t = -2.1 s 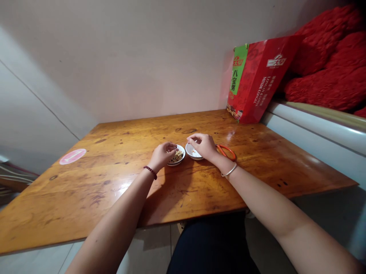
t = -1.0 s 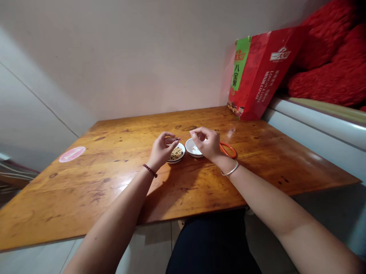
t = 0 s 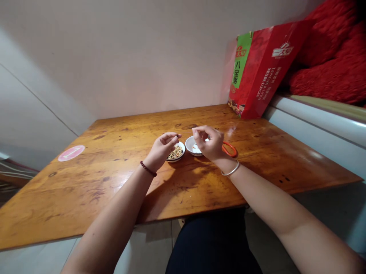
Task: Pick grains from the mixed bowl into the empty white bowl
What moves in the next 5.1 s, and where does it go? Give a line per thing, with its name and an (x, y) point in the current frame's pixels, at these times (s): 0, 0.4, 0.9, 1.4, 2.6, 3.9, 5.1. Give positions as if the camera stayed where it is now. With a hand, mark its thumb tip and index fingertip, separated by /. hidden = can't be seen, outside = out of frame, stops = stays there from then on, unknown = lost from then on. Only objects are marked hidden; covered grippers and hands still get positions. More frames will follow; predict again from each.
small dark red bead: (180, 135) (178, 136) (178, 136) (178, 135) (181, 139) (189, 135) hidden
left hand: (180, 137)/(177, 137) (181, 138)/(176, 137) (181, 138)/(175, 138) (180, 138)/(175, 137) (185, 143)/(179, 141) (181, 144)/(179, 138) (169, 146)/(172, 144)
right hand: (194, 131)/(192, 133) (193, 132)/(192, 135) (193, 135)/(191, 137) (192, 135)/(191, 137) (182, 139)/(181, 142) (187, 132)/(190, 138) (199, 131)/(198, 135)

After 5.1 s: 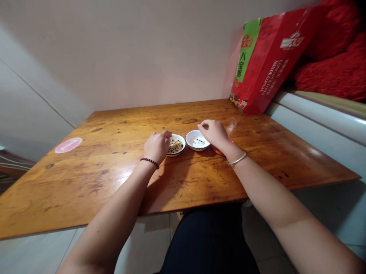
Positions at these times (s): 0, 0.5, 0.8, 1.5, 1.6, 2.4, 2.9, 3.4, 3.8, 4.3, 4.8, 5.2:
left hand: (169, 140)/(172, 138) (168, 143)/(175, 147) (169, 145)/(176, 149) (171, 145)/(177, 143) (173, 144)/(177, 142) (178, 138)/(173, 130) (179, 138)/(175, 128) (179, 139)/(176, 128) (179, 139)/(176, 129) (178, 139)/(179, 130) (179, 139)/(180, 130) (181, 137)/(179, 129)
right hand: (199, 126)/(199, 129) (198, 122)/(198, 128) (197, 122)/(197, 128) (195, 124)/(195, 130) (195, 124)/(195, 130) (191, 127)/(191, 131) (190, 128)/(191, 132) (189, 129)/(190, 133) (190, 129)/(191, 133) (187, 133)/(189, 136) (184, 137)/(186, 138) (183, 135)/(183, 138)

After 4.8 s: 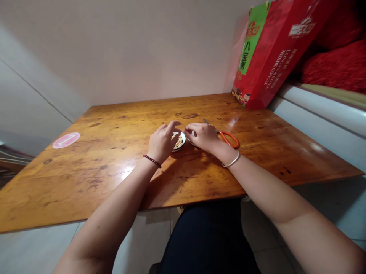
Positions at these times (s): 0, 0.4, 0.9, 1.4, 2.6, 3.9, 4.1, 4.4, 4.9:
left hand: (178, 134)/(180, 125) (181, 132)/(178, 124) (172, 127)/(172, 120) (170, 128)/(172, 122) (170, 140)/(175, 142) (173, 140)/(179, 141) (173, 141)/(179, 142) (172, 140)/(178, 141) (174, 140)/(177, 137)
right hand: (184, 132)/(185, 134) (182, 130)/(182, 133) (198, 129)/(198, 133) (198, 131)/(199, 133) (191, 129)/(193, 131) (196, 123)/(197, 126) (196, 123)/(197, 126) stops

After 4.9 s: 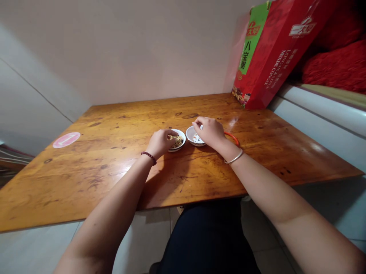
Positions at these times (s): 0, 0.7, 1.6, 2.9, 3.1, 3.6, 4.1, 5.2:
left hand: (174, 139)/(177, 137) (175, 141)/(182, 142) (171, 136)/(169, 140) (171, 138)/(170, 146) (170, 133)/(169, 140) (172, 141)/(175, 136) (173, 141)/(175, 141) (177, 139)/(179, 138)
right hand: (194, 123)/(195, 127) (191, 124)/(192, 128) (192, 123)/(192, 127) (192, 124)/(193, 127) (192, 124)/(193, 127) (191, 124)/(192, 128) (191, 124)/(192, 128) (186, 127)/(188, 131)

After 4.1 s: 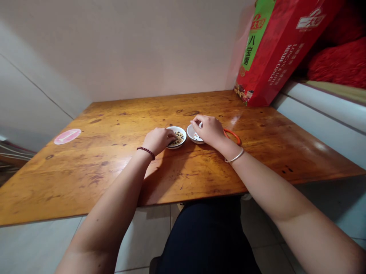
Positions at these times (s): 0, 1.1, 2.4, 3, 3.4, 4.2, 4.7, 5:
small dark red bead: hidden (179, 132) (181, 133) (181, 134) (181, 133) (181, 132) (187, 128) hidden
left hand: (173, 138)/(175, 138) (178, 137)/(179, 136) (179, 137)/(180, 136) (181, 137)/(181, 136) (181, 136)/(181, 136) (180, 137)/(181, 132) (174, 127)/(175, 120) (169, 123)/(171, 119)
right hand: (192, 122)/(193, 125) (187, 124)/(188, 128) (187, 125)/(188, 129) (185, 129)/(186, 132) (182, 133)/(183, 135) (182, 134)/(183, 137) (186, 126)/(187, 131) (203, 116)/(202, 121)

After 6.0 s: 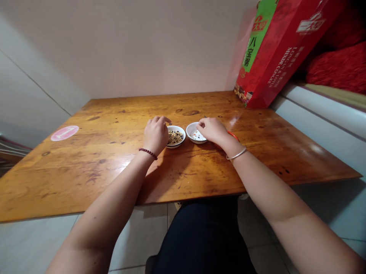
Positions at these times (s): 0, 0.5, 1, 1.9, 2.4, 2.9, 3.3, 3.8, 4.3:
left hand: (164, 124)/(170, 123) (163, 130)/(172, 132) (169, 136)/(175, 142) (171, 134)/(174, 133) (174, 139)/(175, 139) (173, 138)/(174, 139) (178, 133)/(177, 131) (181, 132)/(179, 131) (182, 131)/(180, 130)
right hand: (199, 125)/(198, 128) (197, 125)/(197, 127) (199, 120)/(200, 123) (196, 120)/(196, 124) (195, 121)/(195, 124) (195, 119)/(195, 123) (191, 117)/(193, 124) stops

